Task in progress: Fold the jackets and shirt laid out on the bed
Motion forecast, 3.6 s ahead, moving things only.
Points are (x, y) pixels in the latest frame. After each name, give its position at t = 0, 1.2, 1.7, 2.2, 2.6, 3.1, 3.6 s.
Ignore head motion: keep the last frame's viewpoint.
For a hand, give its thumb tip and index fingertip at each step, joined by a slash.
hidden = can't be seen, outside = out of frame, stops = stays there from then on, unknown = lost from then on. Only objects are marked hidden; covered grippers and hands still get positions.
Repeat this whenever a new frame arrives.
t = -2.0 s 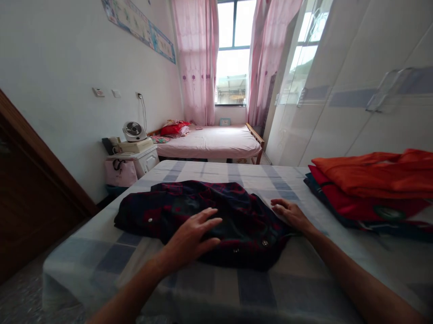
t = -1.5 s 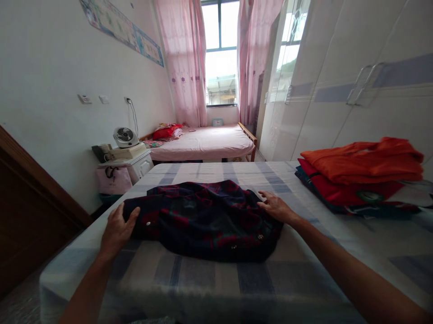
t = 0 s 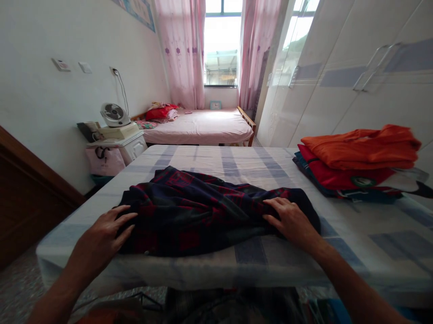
dark navy and red patterned shirt: (210, 212) (213, 185) (210, 197) stops
left hand: (133, 226)/(138, 215) (163, 136)/(158, 133) (164, 161)/(161, 163) (159, 159)/(160, 159) (171, 167)/(173, 164) (160, 158)/(157, 158) (165, 155)/(162, 157)
right hand: (265, 214)/(262, 204) (264, 128)/(262, 131) (255, 159)/(258, 163) (259, 161)/(261, 162) stops

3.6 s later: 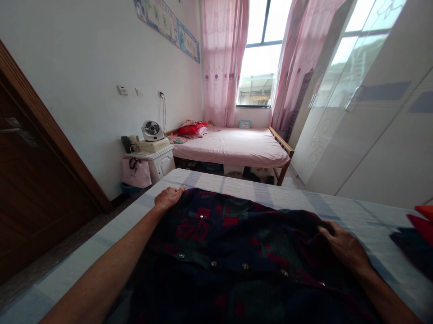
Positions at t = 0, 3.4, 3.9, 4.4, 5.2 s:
dark navy and red patterned shirt: (235, 261) (253, 268) (252, 261) (250, 261) (246, 271)
left hand: (184, 190)/(181, 190) (138, 255)/(141, 248) (137, 252)/(138, 248) (139, 243)/(141, 234) (178, 215)/(174, 220)
right hand: (319, 225)/(319, 222) outside outside/(420, 310) (431, 322)/(407, 284) (358, 297)/(349, 278)

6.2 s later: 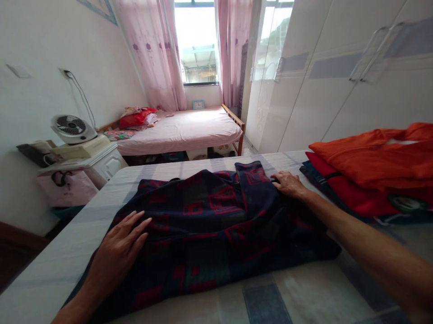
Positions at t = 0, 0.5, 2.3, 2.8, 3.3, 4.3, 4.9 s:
dark navy and red patterned shirt: (210, 234) (207, 234) (226, 226) (216, 227) (218, 225) (218, 231) (216, 227)
left hand: (145, 237)/(153, 219) (149, 238)/(150, 217) (199, 198)/(198, 202) (153, 246)/(144, 237) (158, 238)/(153, 237) (131, 238)/(130, 239) (154, 251)/(151, 235)
right hand: (273, 181)/(271, 179) (276, 174)/(276, 178) (287, 210)/(287, 216) (283, 217)/(274, 206) (284, 217)/(280, 215) (289, 221)/(285, 222) (292, 226)/(278, 219)

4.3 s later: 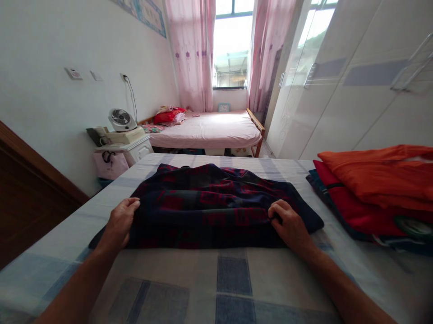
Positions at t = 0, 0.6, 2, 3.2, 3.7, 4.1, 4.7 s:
dark navy and red patterned shirt: (208, 209) (208, 207) (200, 214) (202, 213) (201, 211) (198, 207) (197, 213)
left hand: (145, 196)/(145, 199) (158, 210)/(160, 201) (168, 172)/(174, 172) (163, 170)/(166, 169) (162, 176)/(165, 177) (156, 164)/(157, 168) (162, 177)/(164, 173)
right hand: (276, 218)/(272, 217) (278, 223)/(265, 213) (233, 168)/(233, 168) (250, 157)/(249, 159) (241, 160)/(240, 162) (249, 153)/(246, 155) (240, 165)/(239, 165)

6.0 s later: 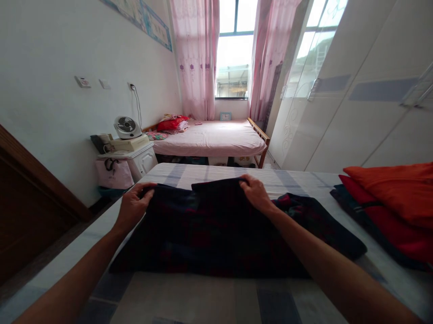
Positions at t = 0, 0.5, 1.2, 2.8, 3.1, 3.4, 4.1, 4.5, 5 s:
left hand: (154, 191)/(156, 186) (154, 215)/(156, 210) (146, 203)/(145, 193) unknown
right hand: (241, 183)/(236, 183) (288, 262)/(273, 263) (308, 205)/(299, 196) (270, 145)/(267, 147) (265, 175)/(270, 178) (274, 173)/(273, 178) (272, 180)/(275, 183) (274, 171)/(275, 176) (271, 176)/(270, 177)

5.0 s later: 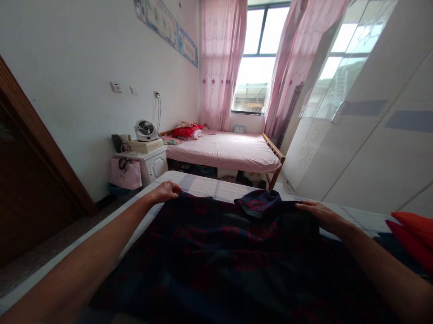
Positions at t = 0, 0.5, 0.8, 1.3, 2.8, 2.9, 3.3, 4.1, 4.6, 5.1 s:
dark navy and red patterned shirt: (235, 261) (236, 266) (234, 265) (242, 283) (237, 277) (238, 279) (252, 280) (236, 283) (243, 283) (244, 283)
left hand: (183, 197)/(183, 195) (178, 194)/(182, 192) (179, 186)/(183, 188) (149, 231)/(159, 229) (254, 204)/(251, 198) (255, 204)/(252, 199) (245, 185)/(244, 182) (167, 244)/(170, 243) (193, 246)/(191, 247) (178, 237)/(176, 229)
right hand: (293, 208)/(292, 207) (299, 209)/(297, 210) (297, 205)/(293, 202) (330, 252)/(323, 247) (344, 273)/(330, 263) (342, 274)/(329, 263) (344, 275)/(333, 269) (337, 275)/(320, 266) (328, 263)/(319, 262) (322, 255)/(316, 257)

